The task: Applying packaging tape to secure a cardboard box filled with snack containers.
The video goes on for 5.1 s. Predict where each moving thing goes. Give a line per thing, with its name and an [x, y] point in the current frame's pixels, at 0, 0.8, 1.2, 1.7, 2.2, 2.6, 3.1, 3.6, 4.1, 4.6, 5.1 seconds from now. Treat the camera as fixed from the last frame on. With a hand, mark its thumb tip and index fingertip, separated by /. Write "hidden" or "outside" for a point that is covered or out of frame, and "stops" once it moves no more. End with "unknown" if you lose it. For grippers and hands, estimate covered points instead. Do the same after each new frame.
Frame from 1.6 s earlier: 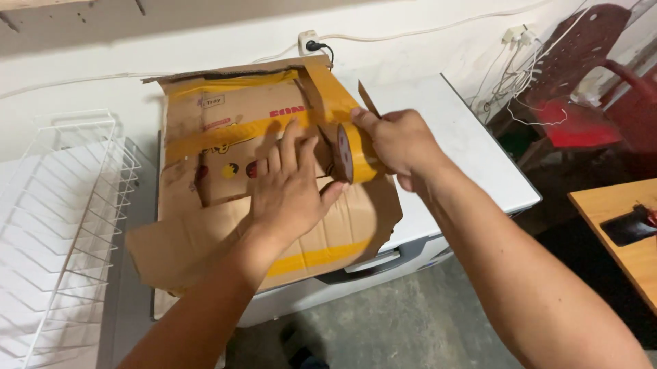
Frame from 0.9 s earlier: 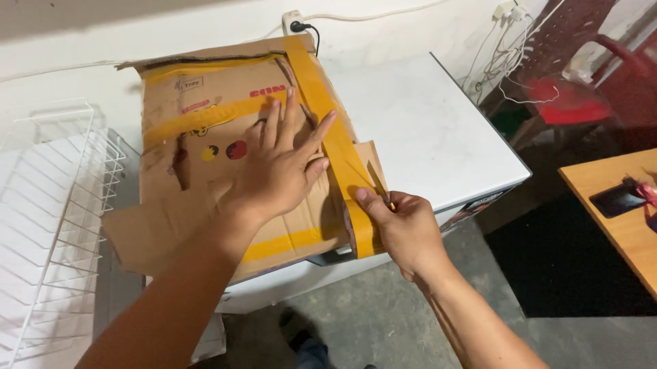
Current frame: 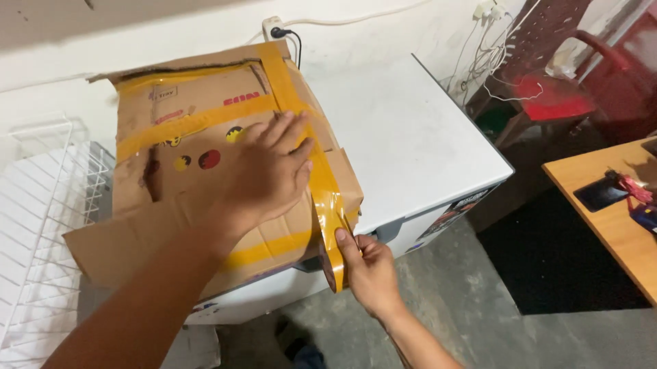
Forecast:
yellow packing tape roll: [335, 264] [348, 272] [340, 268] [352, 264] [358, 269] [362, 271] [341, 335] [241, 255] [140, 86] [74, 60] [72, 53]
metal utility knife: [352, 235] [374, 259] [368, 260] [373, 246] [390, 238] [375, 252] [354, 273] [328, 299] [146, 59] [91, 2] outside
taped cardboard box with printed dots: [210, 169] [219, 179] [215, 174] [231, 177] stops
left hand: [310, 161]/[311, 139] [318, 60]/[280, 34] [342, 167]/[319, 155] [355, 251]/[334, 239] [350, 241]/[350, 236] [354, 247]/[357, 248] [341, 314]/[343, 316] [206, 213]/[221, 216] [94, 33]/[113, 50] [173, 82]/[176, 88] [197, 112]/[203, 117]
right hand: [343, 232]/[336, 256] [360, 247]/[353, 265] [355, 247]/[355, 269] [379, 255]/[360, 258] [386, 243]/[384, 234] [386, 237]/[374, 226] [339, 234]/[329, 213] [268, 323]/[308, 282] [115, 92]/[144, 85] [69, 35]/[100, 34] [58, 24]/[86, 29]

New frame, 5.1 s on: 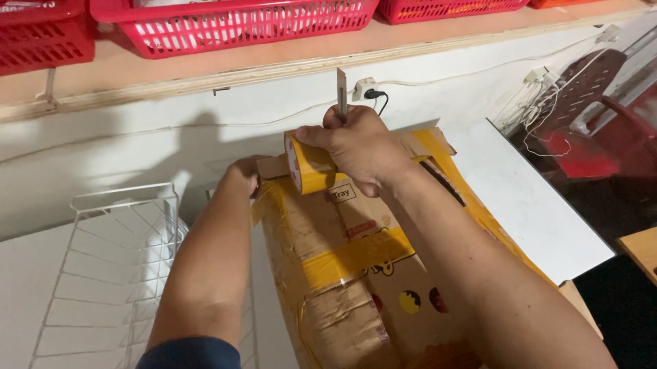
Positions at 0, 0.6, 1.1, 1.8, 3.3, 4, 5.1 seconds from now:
yellow packing tape roll: [310, 162] [313, 200] outside outside outside outside outside
metal utility knife: [342, 97] [340, 137] [419, 292] outside outside outside outside
left hand: [277, 159]/[281, 164] [285, 142]/[299, 149] [294, 170]/[302, 154] [325, 290]/[326, 253] outside [356, 194]/[312, 160] outside
right hand: [298, 127]/[337, 138] [301, 168]/[328, 180] [362, 321]/[404, 349] outside outside outside outside

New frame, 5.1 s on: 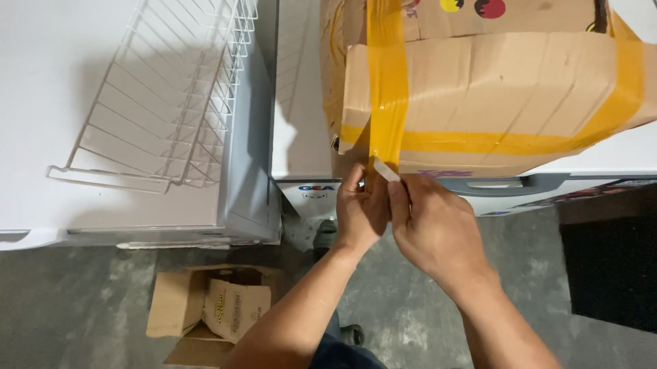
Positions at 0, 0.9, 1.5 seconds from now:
yellow packing tape roll: [374, 197] [337, 188] hidden
metal utility knife: [388, 173] [504, 99] [608, 32]
taped cardboard box with printed dots: [483, 67] [483, 67] [464, 49]
left hand: [386, 173]/[386, 178] [320, 150]/[336, 149] [528, 27]/outside
right hand: [396, 187]/[401, 187] [390, 195]/[387, 175] [612, 19]/[602, 6]

